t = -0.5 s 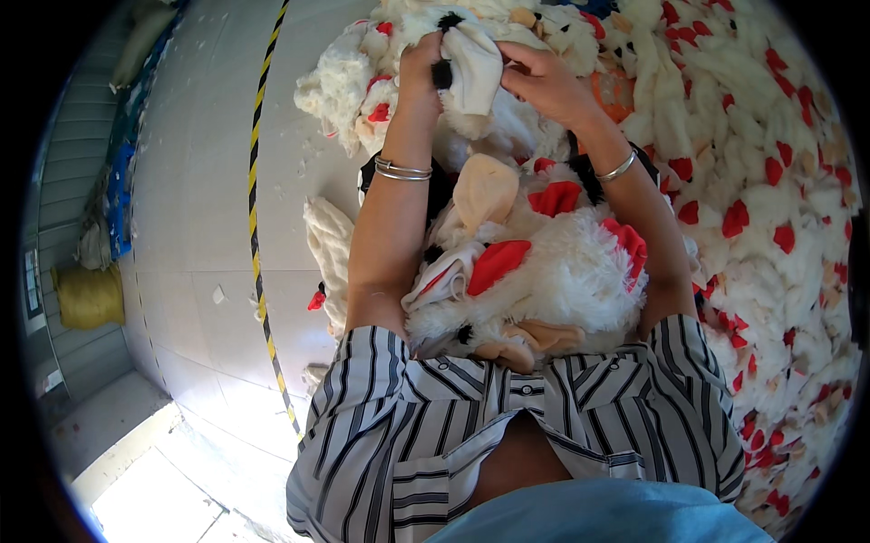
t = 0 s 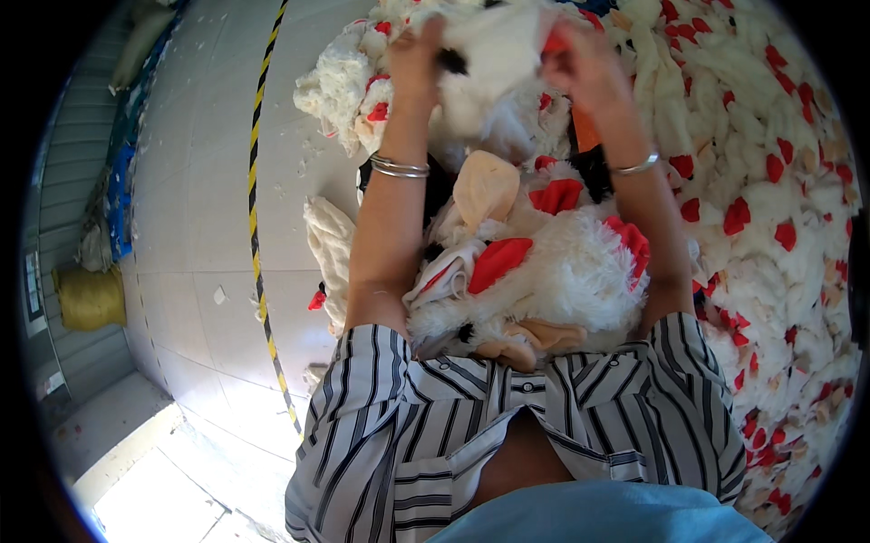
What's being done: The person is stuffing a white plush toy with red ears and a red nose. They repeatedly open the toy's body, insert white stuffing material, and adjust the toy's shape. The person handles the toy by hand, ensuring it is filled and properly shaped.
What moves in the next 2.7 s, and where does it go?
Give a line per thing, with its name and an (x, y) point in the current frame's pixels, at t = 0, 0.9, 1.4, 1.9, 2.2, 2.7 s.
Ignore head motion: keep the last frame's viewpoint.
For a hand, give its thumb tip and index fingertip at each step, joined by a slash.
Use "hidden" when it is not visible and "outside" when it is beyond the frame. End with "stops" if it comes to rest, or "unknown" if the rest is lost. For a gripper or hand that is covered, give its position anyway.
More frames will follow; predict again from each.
white plush toy skin with red paws: (492, 65) (535, 73) (506, 71) (523, 91) stops
left hand: (435, 20)/(442, 32) (518, 54)/(505, 47) (448, 35)/(439, 19) (526, 65)/(506, 32) (516, 59)/(501, 42) (520, 65)/(521, 55)
right hand: (550, 52)/(532, 42) (586, 27)/(570, 28) (561, 43)/(543, 49) (553, 54)/(552, 18) (524, 46)/(521, 21) (548, 39)/(532, 33)

